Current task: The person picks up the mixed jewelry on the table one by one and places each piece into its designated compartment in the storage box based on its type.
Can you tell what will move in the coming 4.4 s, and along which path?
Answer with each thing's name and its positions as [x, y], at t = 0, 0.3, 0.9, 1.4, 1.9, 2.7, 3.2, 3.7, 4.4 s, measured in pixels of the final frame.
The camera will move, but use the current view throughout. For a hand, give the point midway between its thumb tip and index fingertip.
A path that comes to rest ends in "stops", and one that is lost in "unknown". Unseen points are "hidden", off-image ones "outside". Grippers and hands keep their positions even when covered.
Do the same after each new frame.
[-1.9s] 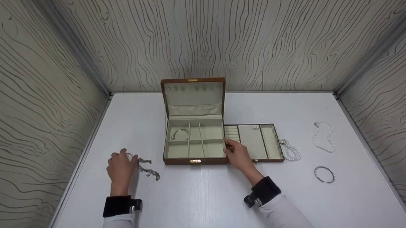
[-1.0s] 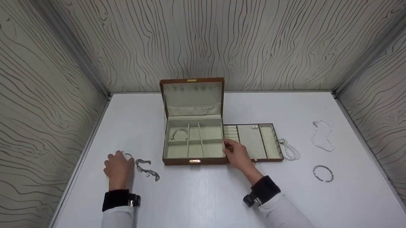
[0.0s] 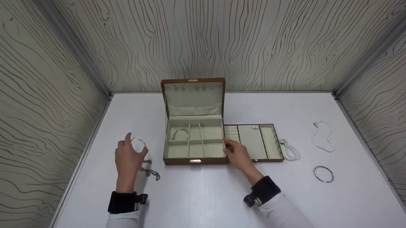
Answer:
thin silver bangle: [138, 145] [152, 142] [176, 146] [180, 147] hidden hidden hidden [178, 152] [178, 152]
left hand: [143, 147] [159, 145] [185, 147] [187, 148] [187, 156] [186, 159] [186, 157] [175, 148] [170, 151]

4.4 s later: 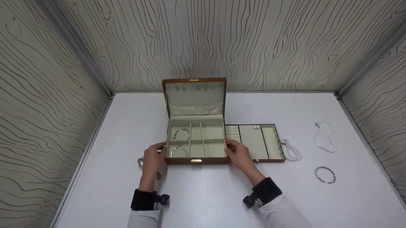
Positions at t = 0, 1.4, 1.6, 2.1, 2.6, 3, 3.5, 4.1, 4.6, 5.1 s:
patterned dark silver bangle: [325, 175] [325, 175] [325, 175] [323, 174] [322, 173] [322, 168] [295, 145] [241, 143] [217, 146] [215, 149]
right hand: [230, 149] [307, 166] [316, 168] [323, 175] [325, 175] [325, 168] [295, 147] [242, 148] [218, 149] [215, 152]

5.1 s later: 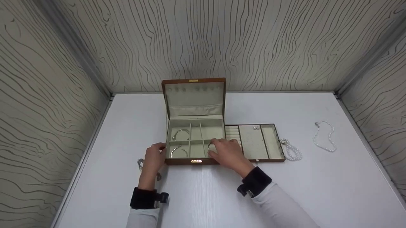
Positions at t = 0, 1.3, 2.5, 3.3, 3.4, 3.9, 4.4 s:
right hand: [215, 153] [219, 158] [225, 152] [289, 145] [293, 149] [302, 158] [305, 160]

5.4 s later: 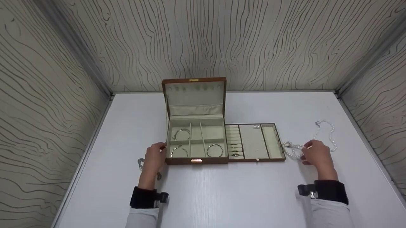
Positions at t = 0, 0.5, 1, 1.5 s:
double-strand pearl bracelet: [294, 150] [301, 141] [287, 123] [254, 113]
right hand: [309, 154] [311, 136] [303, 113] [269, 104]

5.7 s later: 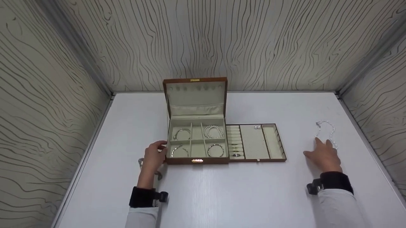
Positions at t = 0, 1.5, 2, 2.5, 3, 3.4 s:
clear crystal bead bracelet: [326, 135] [317, 148] [319, 146] [322, 135] [282, 124] [249, 125]
right hand: [316, 152] [313, 171] [329, 153] [338, 130] [296, 119] [258, 121]

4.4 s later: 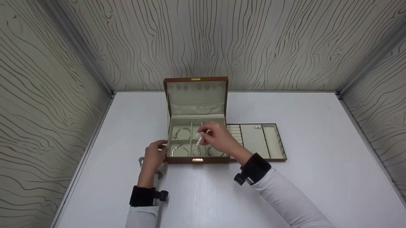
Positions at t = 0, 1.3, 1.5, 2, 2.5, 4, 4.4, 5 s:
clear crystal bead bracelet: [199, 142] [200, 149] [199, 150] [200, 143] [198, 148] [199, 151] [197, 150] [196, 151]
right hand: [204, 140] [204, 152] [202, 158] [207, 160] [204, 152] [209, 151] [206, 160] [203, 159]

